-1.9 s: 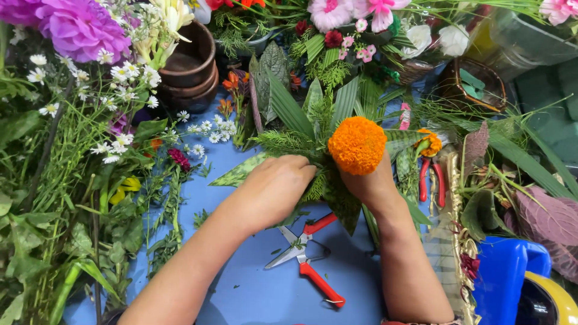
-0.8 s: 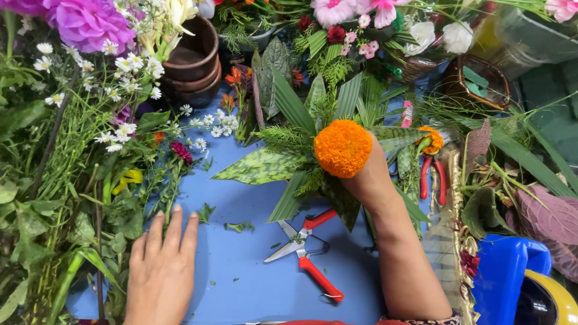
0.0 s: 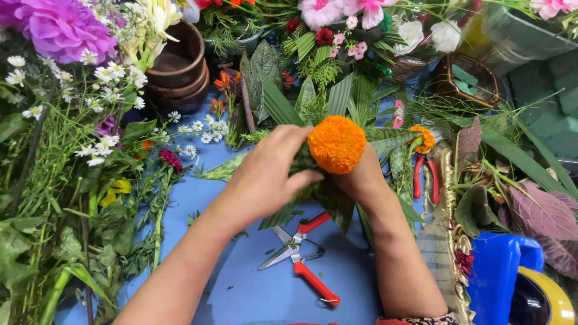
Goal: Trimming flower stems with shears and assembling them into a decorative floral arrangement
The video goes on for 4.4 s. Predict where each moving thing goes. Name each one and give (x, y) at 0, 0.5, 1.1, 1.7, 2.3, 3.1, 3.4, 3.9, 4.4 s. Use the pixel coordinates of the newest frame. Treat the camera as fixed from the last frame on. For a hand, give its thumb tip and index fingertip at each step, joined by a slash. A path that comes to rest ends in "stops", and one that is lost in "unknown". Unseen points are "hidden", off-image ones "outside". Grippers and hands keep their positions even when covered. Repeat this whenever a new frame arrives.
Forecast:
large round orange marigold: (337, 144) (328, 146) (339, 139) (322, 142) (324, 142) (323, 138) stops
left hand: (321, 175)/(312, 129) (332, 162)/(334, 119) (314, 135)/(313, 142) (325, 165)/(333, 106) (326, 160)/(330, 112) (322, 152)/(328, 106) (323, 152)/(330, 105) stops
right hand: (317, 155)/(318, 141) (315, 160)/(318, 144) (319, 157)/(321, 140) (314, 158)/(316, 141) (327, 154)/(324, 145) (329, 156)/(325, 146) (332, 156)/(334, 155) (326, 162)/(329, 151) (324, 156)/(328, 154)

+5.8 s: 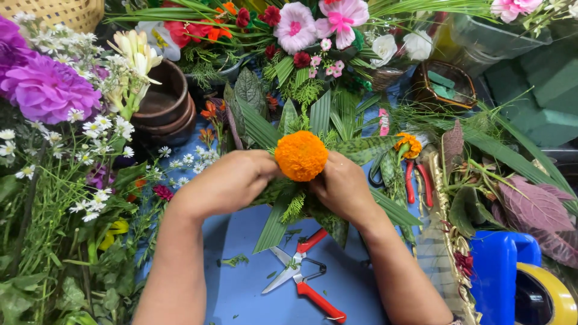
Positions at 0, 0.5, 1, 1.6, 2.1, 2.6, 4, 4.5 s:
large round orange marigold: (301, 156) (312, 147) (311, 146) (366, 112) (383, 123) (299, 197) (135, 265) (141, 299)
red-handled steel shears: (295, 267) (295, 267) (295, 267) (295, 267) (295, 267) (295, 267) (298, 277) (292, 300)
left hand: (270, 177)/(276, 183) (293, 196)/(288, 199) (290, 195)/(296, 183) (287, 190)/(293, 181) (296, 197)/(296, 185) (319, 230)/(294, 245) (192, 258)/(205, 250) (199, 282)/(215, 271)
right hand: (311, 181)/(312, 164) (311, 173)/(320, 175) (311, 169)/(317, 172) (341, 144)/(334, 143) (361, 169)/(360, 168) (329, 240)/(329, 233) (313, 301)/(311, 264) outside/(295, 311)

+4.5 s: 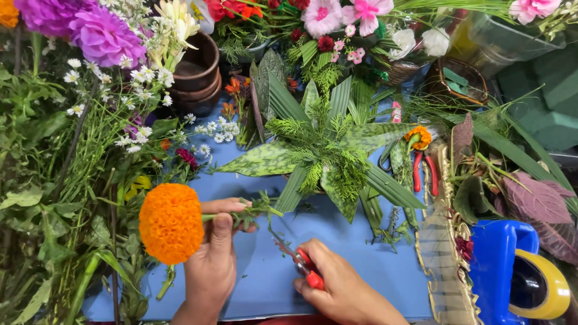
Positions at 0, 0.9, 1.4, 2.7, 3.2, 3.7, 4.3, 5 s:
large round orange marigold: (172, 223) (208, 220) (202, 233) (225, 182) (315, 142) (332, 98) (346, 117) (340, 122)
red-handled steel shears: (299, 259) (308, 255) (303, 262) (288, 235) stops
left hand: (223, 216)/(236, 212) (250, 222)/(264, 221) (243, 236)/(258, 235) (260, 197)/(278, 194) (321, 170)/(316, 160) (343, 138)/(331, 116) (345, 130)/(345, 90) (346, 141)/(337, 93)
right hand: (297, 284)/(301, 267) (299, 270)/(299, 259) (297, 277)/(306, 272) (271, 263)/(297, 207) (331, 189)/(332, 176) (346, 136)/(345, 135) (335, 139)/(337, 137) (337, 141)/(342, 147)

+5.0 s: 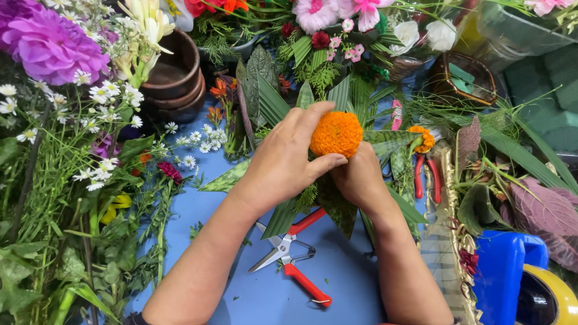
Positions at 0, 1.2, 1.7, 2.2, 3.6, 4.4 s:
large round orange marigold: (337, 135) (331, 141) (329, 144) (328, 144) (325, 148) (324, 147)
left hand: (344, 161)/(332, 106) (339, 140)/(320, 122) (332, 142)/(319, 126) (330, 141)/(316, 127) (327, 145)/(314, 137) (326, 144)/(314, 137)
right hand: (334, 154)/(339, 160) (332, 154)/(329, 142) (324, 162)/(332, 154) (322, 159)/(330, 160) (327, 159)/(324, 156) (327, 158)/(325, 155)

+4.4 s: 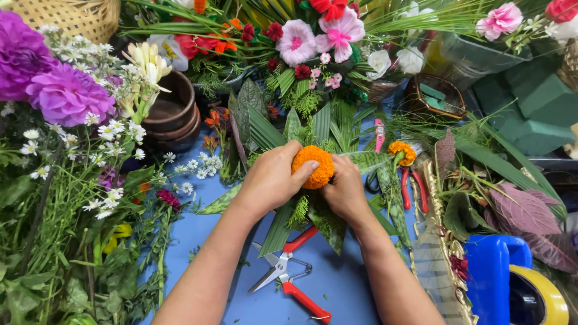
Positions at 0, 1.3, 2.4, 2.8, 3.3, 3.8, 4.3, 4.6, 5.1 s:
left hand: (312, 164)/(301, 159) (323, 183)/(316, 144) (296, 157)/(304, 141) (292, 155)/(302, 140) (303, 164)/(303, 138) (309, 176)/(309, 142) (300, 165)/(302, 132) (295, 158)/(294, 125) (282, 156)/(281, 118)
right hand: (316, 177)/(314, 175) (391, 174)/(387, 166) (310, 174)/(314, 175) (310, 174)/(308, 172) (319, 174)/(310, 169) (340, 174)/(331, 161) (368, 166)/(362, 155) (419, 147)/(412, 139) (380, 109)/(370, 99)

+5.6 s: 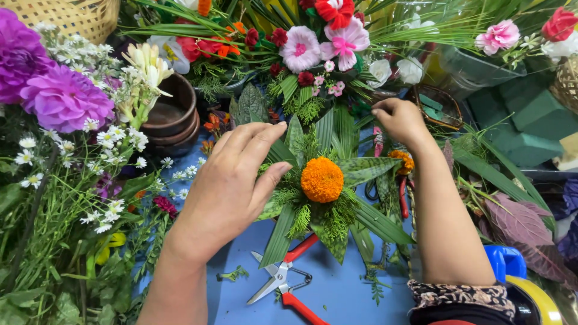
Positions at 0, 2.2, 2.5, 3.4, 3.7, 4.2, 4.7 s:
smaller ruffled orange marigold: (401, 162) (401, 162) (403, 162) (391, 201) (365, 204) (176, 137) (210, 129)
red-handled steel shears: (281, 277) (281, 277) (281, 277) (281, 277) (281, 277) (277, 281) (284, 291)
left hand: (286, 167)/(284, 126) outside (384, 296)/(396, 259) (383, 245)/(384, 212) (366, 221)/(367, 202) (216, 165)/(230, 155) (228, 148)/(242, 154)
right hand: (374, 111)/(372, 110) (399, 177)/(393, 174) (390, 180)/(388, 178) (392, 236)/(402, 227) (370, 243)/(382, 219) (281, 323)/(285, 266) (293, 324)/(281, 272)

